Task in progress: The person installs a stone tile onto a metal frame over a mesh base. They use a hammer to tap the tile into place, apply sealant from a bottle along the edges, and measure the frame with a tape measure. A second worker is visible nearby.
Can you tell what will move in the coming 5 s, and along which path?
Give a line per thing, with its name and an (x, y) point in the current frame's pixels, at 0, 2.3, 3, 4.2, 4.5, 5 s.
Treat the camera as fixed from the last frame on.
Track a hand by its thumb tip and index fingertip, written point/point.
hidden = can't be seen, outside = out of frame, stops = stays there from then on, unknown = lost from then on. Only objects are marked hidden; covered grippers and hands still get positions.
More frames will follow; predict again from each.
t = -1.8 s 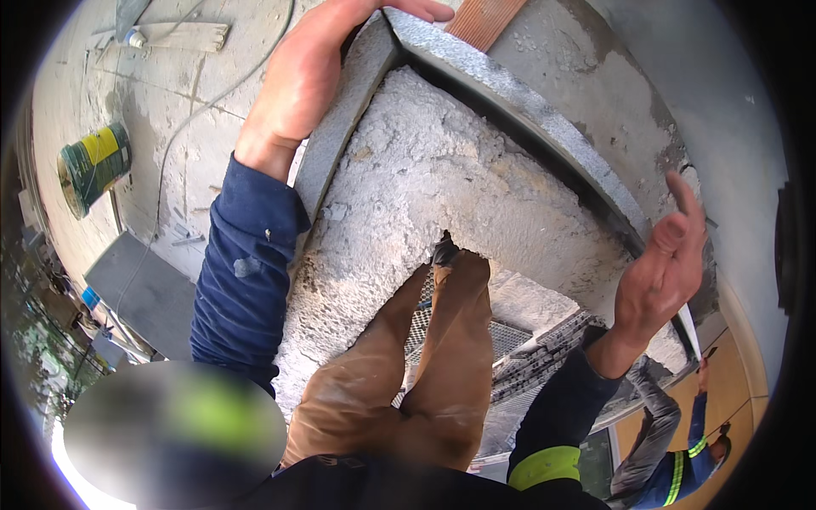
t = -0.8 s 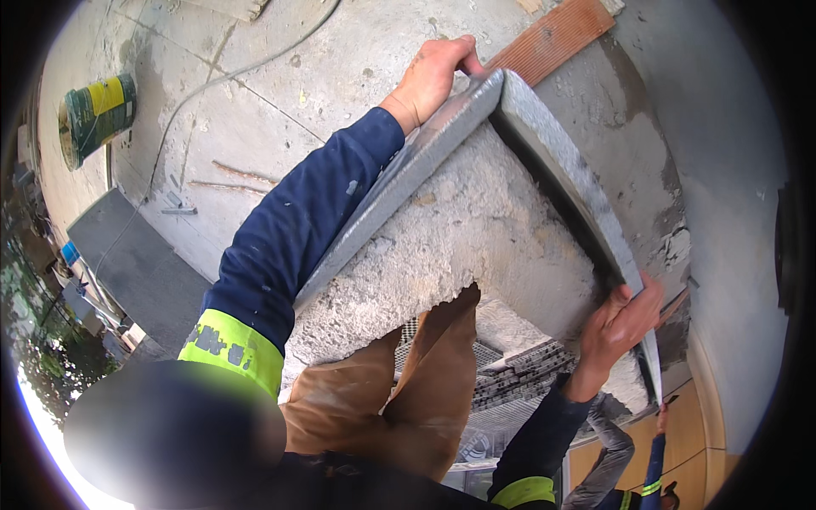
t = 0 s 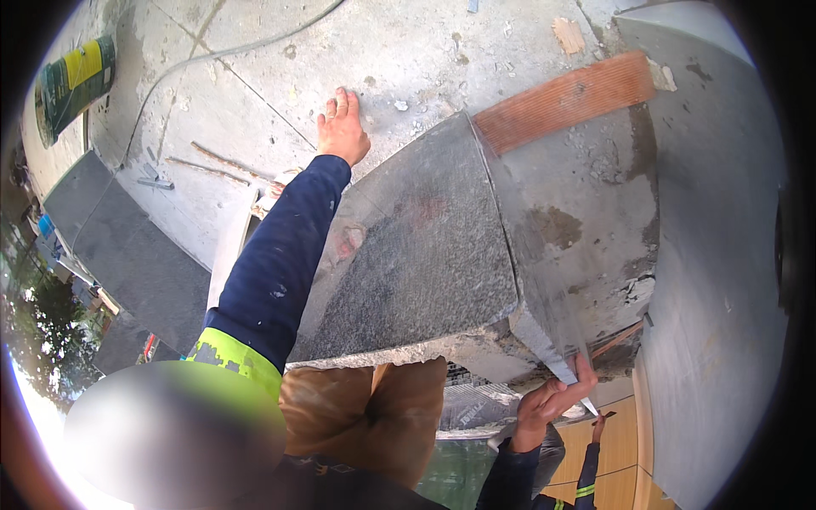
left hand: (357, 131)/(349, 92) (378, 23)/outside (426, 68)/(394, 19) (441, 130)/(399, 70) (462, 152)/(419, 83) (492, 200)/(450, 121)
right hand: (565, 383)/(582, 358) (570, 391)/(574, 389) (575, 382)/(571, 379) stops

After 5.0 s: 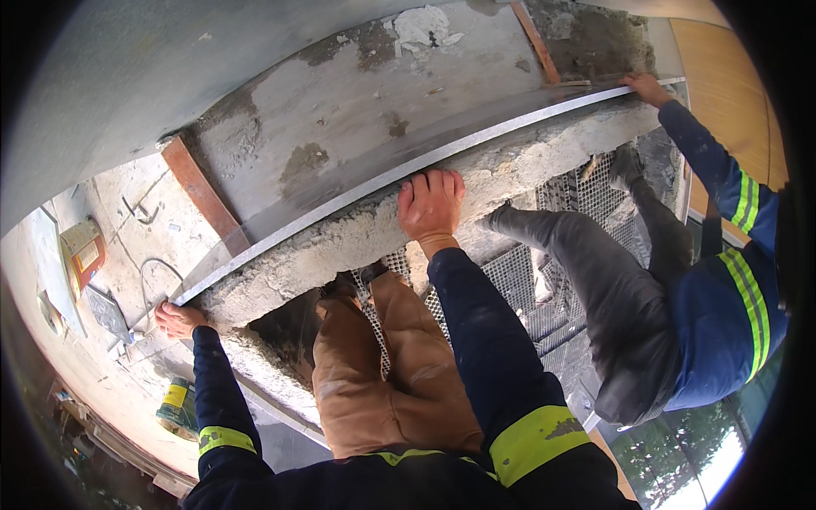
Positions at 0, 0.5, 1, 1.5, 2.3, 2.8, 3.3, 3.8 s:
left hand: (164, 303)/(160, 302) (163, 300)/(161, 300) (157, 298)/(153, 299) (162, 291)/(157, 294) (151, 282)/(143, 272) (208, 307)/(198, 314) (255, 313)/(246, 312) (301, 320)/(292, 313)
right hand: (408, 186)/(416, 184) (405, 182)/(414, 182) (403, 183)/(412, 181) (399, 182)/(408, 179) (405, 280)/(416, 266) (427, 388)/(426, 387) (415, 354)/(415, 355) (459, 377)/(460, 367)

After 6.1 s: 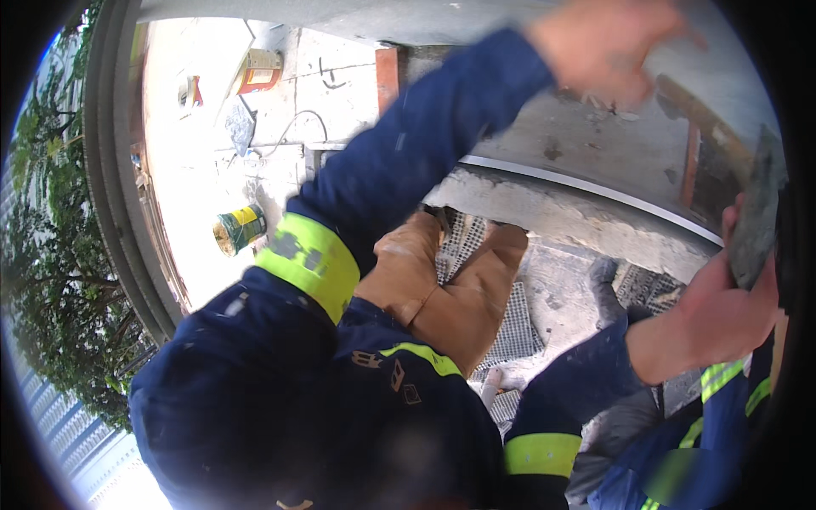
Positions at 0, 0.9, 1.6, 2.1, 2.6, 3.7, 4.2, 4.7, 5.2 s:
rubber mallet with wooden handle: (755, 217) (380, 75) (398, 58) (396, 53) (398, 56) (396, 64) (342, 114) (343, 126) (340, 128)
right hand: (777, 240)/(775, 223) (406, 82)/(408, 73) (424, 72)/(426, 62) (417, 73)/(423, 64) (419, 77)/(425, 68) (419, 84)/(427, 78) (363, 123)/(373, 124) (362, 136)/(372, 133) (359, 139)/(368, 135)

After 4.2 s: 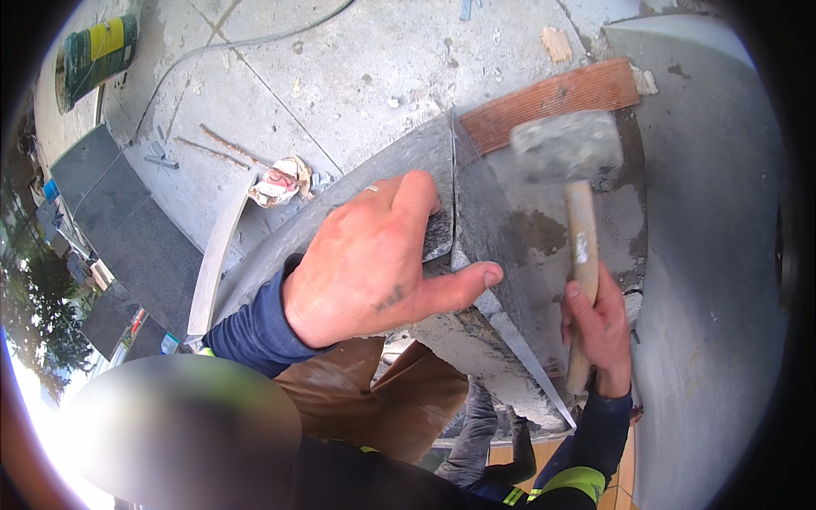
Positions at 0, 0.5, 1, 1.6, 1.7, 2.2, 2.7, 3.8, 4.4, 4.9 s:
rubber mallet with wooden handle: (578, 204) (553, 232) (550, 246) (555, 241) (567, 235) (584, 231) (613, 233) (578, 200) (530, 196) (612, 167)
left hand: (460, 277)/(421, 209) (462, 268)/(430, 202) (465, 260)/(432, 205) (464, 258)/(434, 205) (466, 257)/(437, 206) (462, 268)/(444, 205) (465, 311)/(485, 272) (469, 282)/(471, 262) (475, 283)/(474, 268) (471, 278)/(440, 195)
right hand: (572, 282)/(570, 286) (555, 320)/(561, 316) (551, 339)/(561, 333) (554, 338)/(563, 334) (554, 340)/(563, 336) (575, 320)/(572, 323) (582, 322)/(576, 320) (583, 227)/(577, 217) (542, 230)/(536, 210) (621, 226)/(628, 212)

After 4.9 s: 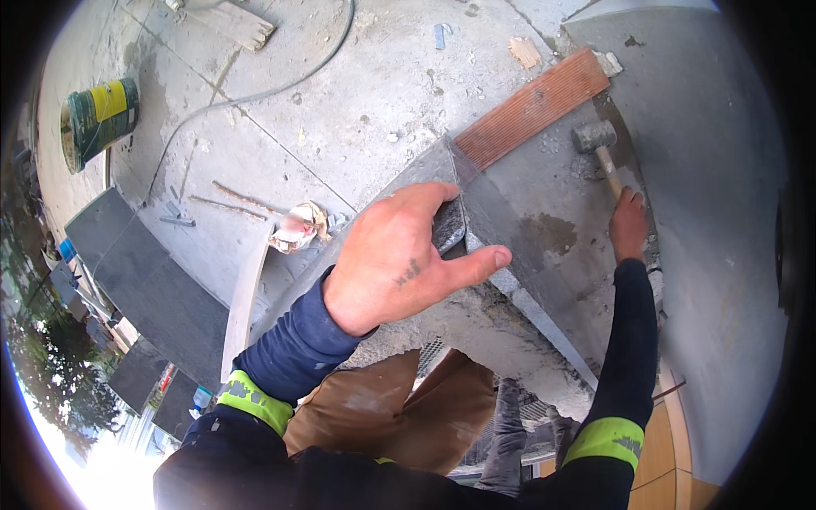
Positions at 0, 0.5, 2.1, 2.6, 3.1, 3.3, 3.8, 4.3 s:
rubber mallet with wooden handle: (603, 156) (625, 161) stops
left hand: (489, 262)/(448, 195) (487, 236)/(490, 213) unknown
right hand: (624, 207)/(627, 192) (595, 389)/(605, 384) (577, 367)/(586, 365) (512, 397)/(527, 394) (422, 419)/(422, 416) (452, 429)/(450, 424) (475, 453)/(473, 448) (445, 470)/(443, 465)

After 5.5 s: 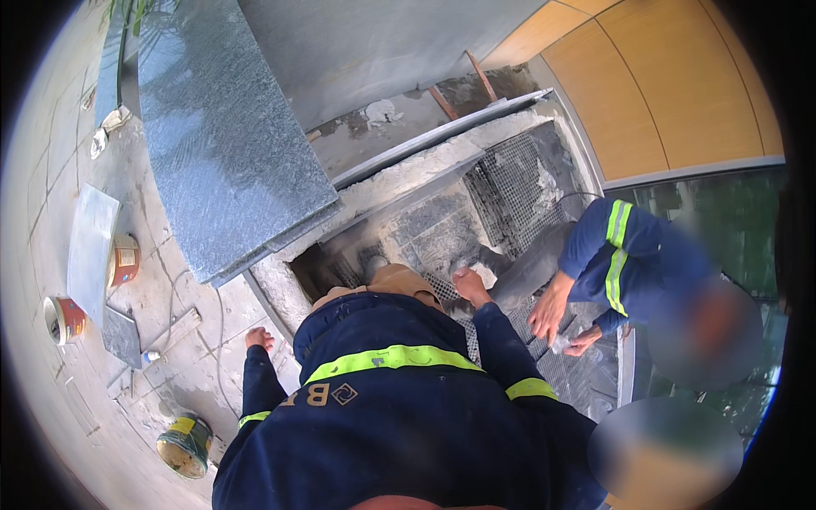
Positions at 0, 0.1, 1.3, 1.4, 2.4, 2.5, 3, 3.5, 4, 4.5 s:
blue spray bottle with white trigger: hidden hidden hidden hidden (396, 477) (396, 477) (404, 476) (509, 251) (517, 186) (516, 174)
left hand: (262, 328)/(265, 326) (264, 331)/(267, 329) (326, 281)/(326, 285) (338, 277)/(337, 280) (434, 459)/(437, 459) (410, 475)/(414, 480) (404, 484)/(398, 488) (526, 273)/(479, 258) (523, 206)/(509, 162) (514, 186)/(511, 165)
right hand: (456, 276)/(457, 276) (456, 275)/(457, 275) (501, 165)/(502, 166) (497, 153)/(498, 155) (476, 190)/(477, 191) (484, 198)/(484, 198) (479, 293)/(477, 286) (505, 263)/(504, 242) (526, 200)/(516, 187) (529, 144)/(518, 145)

